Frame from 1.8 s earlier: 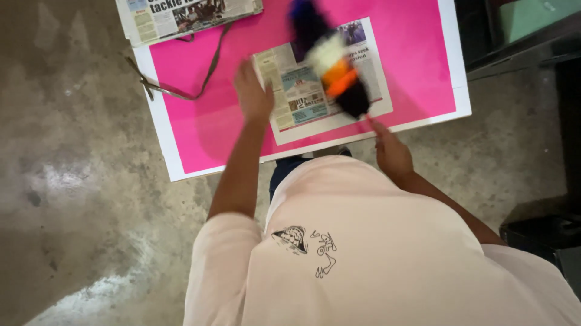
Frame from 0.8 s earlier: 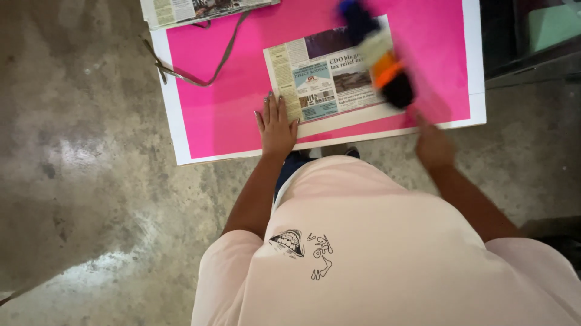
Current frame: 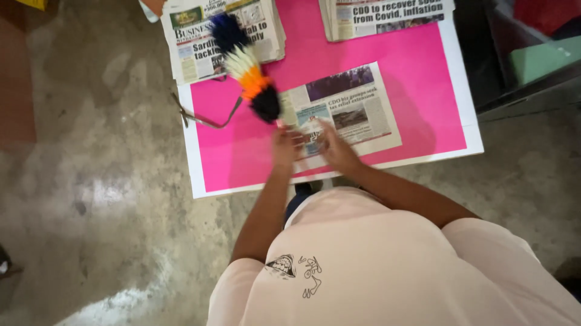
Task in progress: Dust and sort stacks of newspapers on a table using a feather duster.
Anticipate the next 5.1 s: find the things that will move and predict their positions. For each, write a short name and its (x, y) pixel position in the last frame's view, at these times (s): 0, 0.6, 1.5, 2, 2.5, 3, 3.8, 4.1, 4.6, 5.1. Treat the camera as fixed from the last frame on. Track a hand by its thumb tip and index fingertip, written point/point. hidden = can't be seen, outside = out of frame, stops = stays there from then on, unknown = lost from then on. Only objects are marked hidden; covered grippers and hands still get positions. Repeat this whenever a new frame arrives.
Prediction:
multicolored feather duster: (253, 83) (186, 132) stops
newspaper with purple banner and Brunei headline: (340, 115) (340, 115) (327, 90) (336, 95) (360, 100) (359, 89) (335, 65) (332, 57) (367, 42) (354, 61)
left hand: (277, 131)/(283, 128) (272, 137)/(261, 127) (319, 91)/(322, 81) (280, 127)/(286, 119) (302, 99)/(308, 109) (298, 99)/(298, 87) (264, 87)/(263, 74) (254, 81)/(255, 68) (327, 72)/(297, 34) (291, 76)/(291, 79)
right hand: (320, 146)/(321, 119) (372, 125)/(388, 98) (399, 73)/(395, 74) (404, 47)/(404, 34) (415, 81)/(422, 76) (425, 85)/(434, 72) (430, 81)/(428, 69) (427, 84)/(421, 63) (405, 66)/(410, 55) (403, 53)/(403, 49)

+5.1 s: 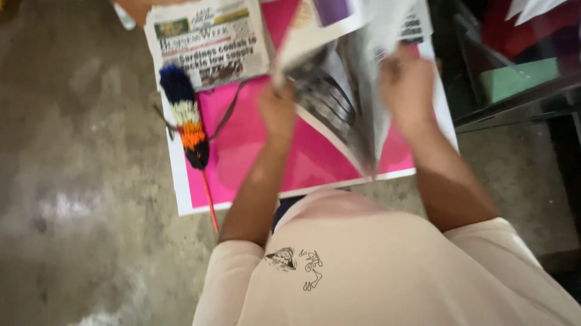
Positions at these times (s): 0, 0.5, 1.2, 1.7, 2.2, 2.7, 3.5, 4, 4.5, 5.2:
multicolored feather duster: (192, 135) (192, 135) (192, 135) (192, 135) (192, 135) (192, 135) (294, 152) (270, 164) (271, 92) (218, 113)
newspaper with purple banner and Brunei headline: (345, 72) (322, 96) (318, 92) stops
left hand: (287, 86)/(286, 89) (203, 97)/(197, 98) (312, 115)/(305, 96) (317, 80)/(303, 65) (319, 80)/(307, 65) (225, 182)/(193, 182) (273, 221)/(270, 208) (262, 227)/(256, 218) (263, 166)/(256, 151) (224, 179)/(218, 169)
right hand: (390, 65)/(390, 62) (458, 37)/(460, 26) (362, 121)/(369, 102) (334, 187)/(331, 168) (335, 189)/(332, 168) (332, 179)/(329, 160) (331, 172)/(324, 155) (330, 172)/(323, 155) (332, 173)/(325, 156) (333, 176)/(327, 160)

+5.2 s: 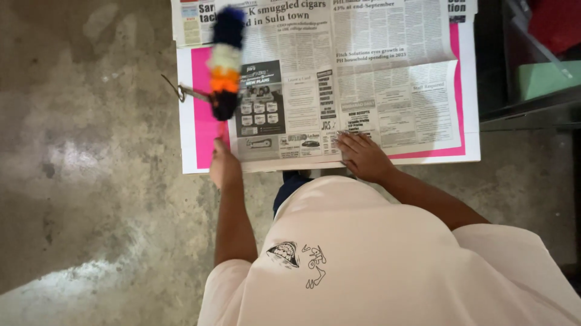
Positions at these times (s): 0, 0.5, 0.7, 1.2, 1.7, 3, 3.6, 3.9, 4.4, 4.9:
multicolored feather duster: (224, 80) (335, 22) (371, 44) (392, 86) (442, 90) (203, 84) stops
newspaper with purple banner and Brunei headline: (335, 69) (335, 69) (335, 69) (335, 69) (335, 69) (341, 62) (349, 64) (349, 74) (335, 76) (336, 77)
left hand: (225, 151)/(219, 140) (351, 117)/(355, 107) (351, 146)/(352, 122) (346, 154)/(346, 125) (358, 149)/(353, 121) (314, 144)/(309, 119) (325, 119)/(321, 104) (309, 84)/(304, 75) (221, 97)/(216, 100) (226, 116)/(225, 120)
right hand: (340, 161)/(336, 144) (347, 127)/(346, 113) (389, 129)/(389, 105) (412, 166)/(411, 148) (434, 174)/(436, 151) (462, 131)/(473, 126) (444, 94)/(450, 89) (321, 117)/(316, 110) (342, 137)/(341, 115) (352, 126)/(350, 109)

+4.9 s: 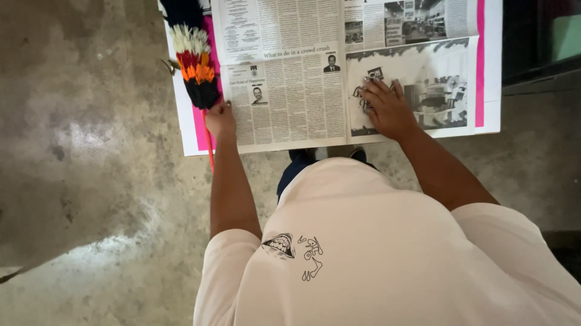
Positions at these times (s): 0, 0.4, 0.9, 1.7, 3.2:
multicolored feather duster: (197, 70) (197, 70) (185, 59) (251, 117) (217, 43)
left hand: (228, 103)/(227, 107) (230, 103)/(220, 108) (203, 127)/(199, 127) (255, 178)/(249, 176) (223, 120)/(215, 107)
right hand: (363, 110)/(360, 91) (347, 116)/(350, 91) (339, 120)/(336, 94) (337, 120)/(331, 95) (338, 124)/(335, 100)

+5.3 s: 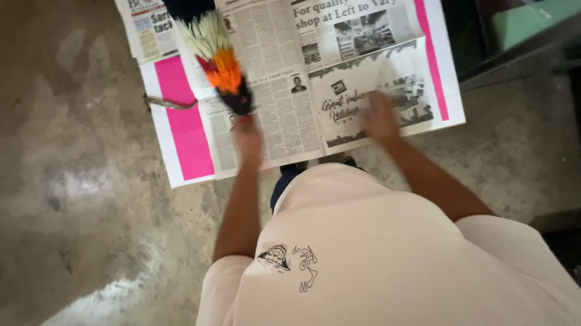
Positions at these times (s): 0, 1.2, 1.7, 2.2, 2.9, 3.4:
multicolored feather duster: (223, 74) (169, 112) stops
newspaper with purple banner and Brunei headline: (307, 72) (307, 72) (311, 61) (312, 60) (311, 67) (311, 66)
left hand: (253, 122)/(251, 117) (288, 143)/(275, 120) (288, 143)/(275, 120) (298, 130)/(282, 109) (237, 124)/(234, 123) (216, 139)/(214, 141)
right hand: (363, 113)/(366, 101) (437, 104)/(447, 104) (446, 105)/(448, 92) (434, 64)/(442, 53) (316, 117)/(309, 98) (315, 126)/(307, 103)

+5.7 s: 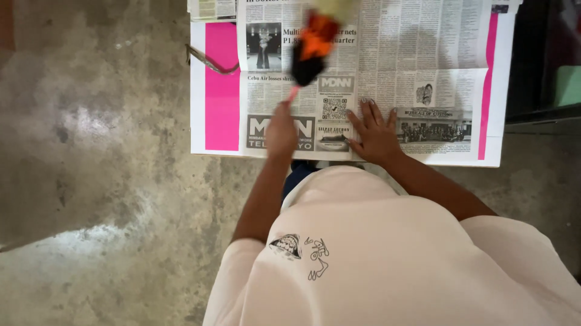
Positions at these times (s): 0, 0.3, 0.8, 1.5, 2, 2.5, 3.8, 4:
multicolored feather duster: (318, 40) (329, 60) (238, 62) (374, 61) (392, 105) (493, 113) (207, 75) (207, 75)
left hand: (286, 124)/(283, 106) (287, 125)/(287, 109) (237, 132)/(230, 121) (347, 147)/(353, 125) (345, 149)/(347, 125) (353, 151)/(350, 121) (276, 142)/(263, 120) (301, 144)/(287, 120)
right hand: (349, 139)/(348, 112) (348, 141)/(348, 114) (348, 142)/(347, 114) (394, 143)/(395, 112) (421, 179)/(416, 155) (460, 194)/(469, 169) (455, 144)/(485, 145) (464, 144)/(479, 145)

